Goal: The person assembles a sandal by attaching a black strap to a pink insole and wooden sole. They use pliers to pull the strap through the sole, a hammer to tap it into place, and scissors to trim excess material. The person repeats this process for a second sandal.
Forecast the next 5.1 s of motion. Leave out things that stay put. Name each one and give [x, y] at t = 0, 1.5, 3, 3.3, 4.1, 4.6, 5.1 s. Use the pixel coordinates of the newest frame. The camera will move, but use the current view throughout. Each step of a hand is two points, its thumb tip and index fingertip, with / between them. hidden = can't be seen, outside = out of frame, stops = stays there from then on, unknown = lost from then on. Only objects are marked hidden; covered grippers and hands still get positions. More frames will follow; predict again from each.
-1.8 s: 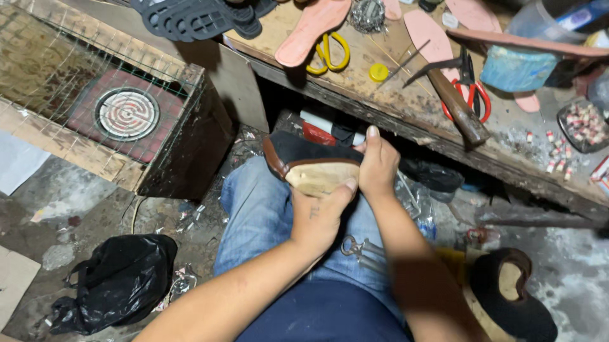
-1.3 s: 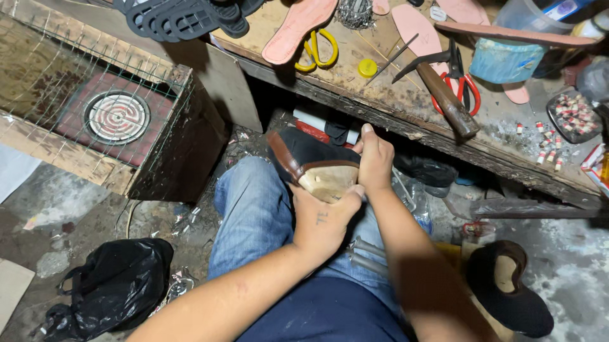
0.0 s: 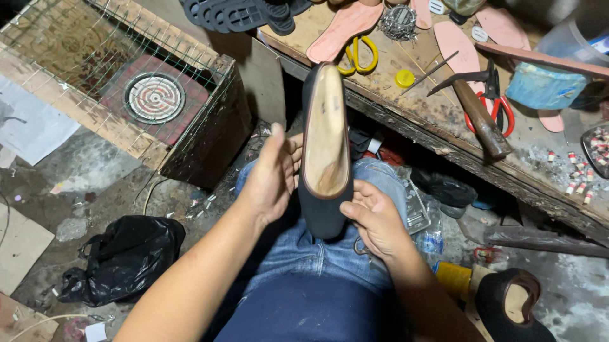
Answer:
black shoe on wooden last: [325, 150] [324, 158] [308, 157] [315, 165] [315, 200] [295, 201] [284, 202]
left hand: [282, 128]/[321, 135] [295, 140]/[335, 145] [293, 170]/[307, 148] [299, 172]/[316, 153] [293, 183]/[321, 157] [270, 152]/[294, 155] [256, 129]/[283, 141]
right hand: [346, 205]/[341, 182] [331, 224]/[323, 187] [352, 200]/[343, 184] [347, 216]/[340, 197] [319, 257]/[331, 238] [325, 267]/[319, 233] [319, 269]/[314, 228]

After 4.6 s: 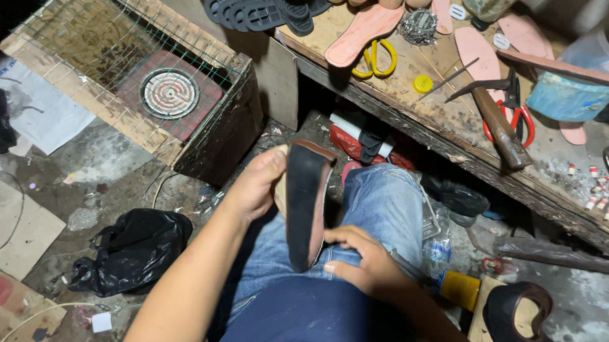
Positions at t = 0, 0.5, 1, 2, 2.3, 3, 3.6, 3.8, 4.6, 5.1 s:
black shoe on wooden last: [304, 201] [293, 203] [295, 209] [311, 225] [309, 226] [294, 217] [282, 175] [291, 176] [316, 195] [337, 160]
metal pincer pliers: [405, 265] [405, 265] [395, 264] [344, 251] [337, 246] [404, 160] [410, 112] [357, 199] [346, 217] [356, 186]
left hand: [282, 152]/[306, 156] [269, 128]/[295, 141] [285, 131]/[294, 151] [334, 167]/[321, 183] [332, 167]/[320, 182] [286, 150]/[288, 159] [275, 127]/[276, 136] [287, 130]/[289, 140] [318, 160]/[308, 167] [327, 120]/[315, 136]
right hand: [331, 269]/[327, 235] [325, 271]/[321, 230] [391, 281]/[401, 256] [364, 236]/[312, 238] [345, 254]/[322, 248] [398, 155]/[388, 150] [397, 111]/[394, 98] [352, 202]/[337, 181] [323, 222]/[337, 215] [362, 203]/[367, 176]

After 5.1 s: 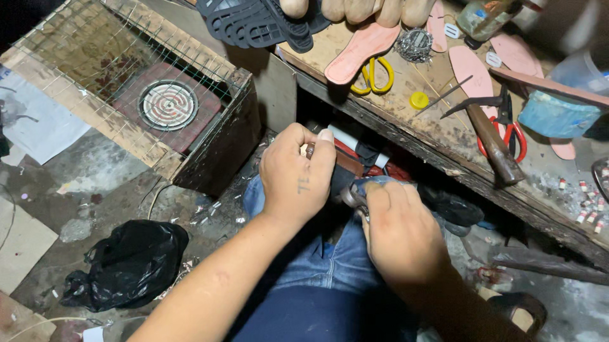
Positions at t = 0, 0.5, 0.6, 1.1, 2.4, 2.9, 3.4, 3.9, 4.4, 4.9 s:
black shoe on wooden last: [338, 176] [321, 190] [311, 195] [300, 199] [314, 214] [301, 256] [329, 229] [320, 220] [349, 245] [329, 226]
metal pincer pliers: [356, 200] [339, 232] [333, 242] [328, 229] [353, 255] [361, 263] [370, 272] [379, 280] stops
left hand: [328, 136]/[316, 152] [320, 148]/[309, 161] [312, 155]/[302, 167] [298, 165]/[291, 175] [319, 248]/[299, 163] [310, 281]/[311, 196] [311, 243]/[330, 187] [306, 200]/[330, 195] [341, 256]/[356, 231] [322, 247]/[338, 220]
right hand: [361, 217]/[367, 190] [330, 246]/[323, 229] [327, 253]/[310, 232] [304, 230]/[303, 229] [348, 272]/[349, 256] [348, 237]/[351, 214] [359, 226]/[346, 200] [352, 218]/[350, 195] [383, 227]/[360, 201] [368, 205]/[369, 173]

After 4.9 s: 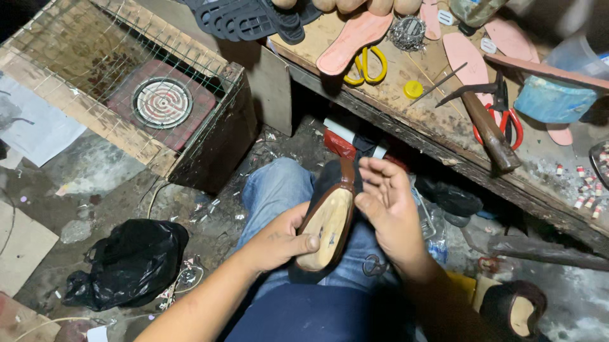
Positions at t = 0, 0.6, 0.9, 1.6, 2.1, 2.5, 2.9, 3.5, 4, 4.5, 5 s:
black shoe on wooden last: [326, 219] [320, 218] [316, 217] [282, 219] [282, 222] [286, 225] [287, 230] [288, 211] [213, 192] [128, 203] [155, 131]
wooden-handled hammer: [486, 124] [486, 124] [486, 124] [486, 124] [482, 118] [454, 129] [334, 203] [489, 127] stops
left hand: [318, 240]/[335, 213] [312, 212]/[323, 200] [300, 188]/[322, 186] [262, 181]/[268, 153] [264, 153]/[278, 170] [274, 156]/[288, 173] [280, 168]/[282, 182] [314, 246]/[257, 199] [208, 199]/[204, 172] [133, 179]/[98, 173] [167, 126]/[154, 119]
right hand: [364, 196]/[365, 164] [333, 205]/[335, 163] [324, 214]/[332, 161] [298, 269]/[300, 201] [469, 137]/[498, 116] [432, 170]/[440, 157] [344, 227]/[353, 211] [481, 149]/[504, 126] [421, 193]/[430, 175] [390, 238]/[393, 228] [399, 237]/[403, 238]

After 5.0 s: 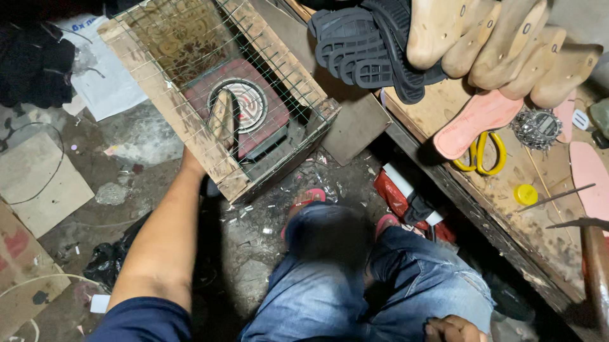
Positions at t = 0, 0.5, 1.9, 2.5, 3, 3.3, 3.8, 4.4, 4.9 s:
black shoe on wooden last: [221, 128] [223, 132] [156, 209] [294, 184] [324, 215] [332, 221] [368, 248] [366, 242] [356, 233]
metal pincer pliers: hidden hidden outside outside outside outside outside outside [406, 328]
left hand: [235, 128]/[224, 114] [238, 127]/[211, 102] [119, 198]/[146, 180] [269, 159]/[299, 159] [315, 187]/[329, 139] [338, 208]/[339, 174] [364, 275]/[391, 235] [371, 272]/[385, 227] [355, 258]/[370, 213]
right hand: [429, 314]/[433, 318] [428, 324]/[433, 328] [430, 318]/[436, 314] [422, 334]/[427, 320] [399, 332]/[395, 304] [362, 324]/[354, 287] [376, 324]/[367, 289] [367, 290]/[370, 275] [354, 265]/[360, 249]

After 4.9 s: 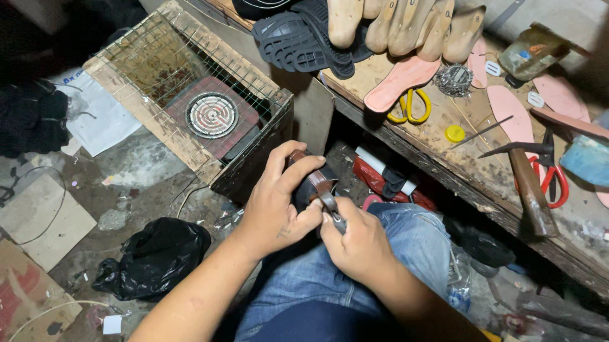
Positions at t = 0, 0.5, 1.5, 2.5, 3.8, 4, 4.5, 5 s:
black shoe on wooden last: [312, 182] [315, 196] [327, 222] [323, 228] [306, 212] [308, 214] [320, 226] [315, 222]
metal pincer pliers: [333, 214] [345, 238] [354, 265] [348, 262] [333, 269] [363, 257] [348, 269] [341, 250]
left hand: [317, 206]/[319, 162] [325, 221]/[327, 179] [335, 246]/[341, 206] [323, 244]/[331, 210] [302, 204]/[304, 184] [308, 215]/[309, 190] [329, 247]/[331, 214] [323, 238]/[326, 210]
right hand: [323, 218]/[326, 205] [337, 252]/[329, 235] [354, 274]/[361, 262] [341, 279]/[320, 253] [330, 289]/[329, 247] [332, 283]/[325, 246] [343, 290]/[321, 269] [333, 260]/[331, 237]

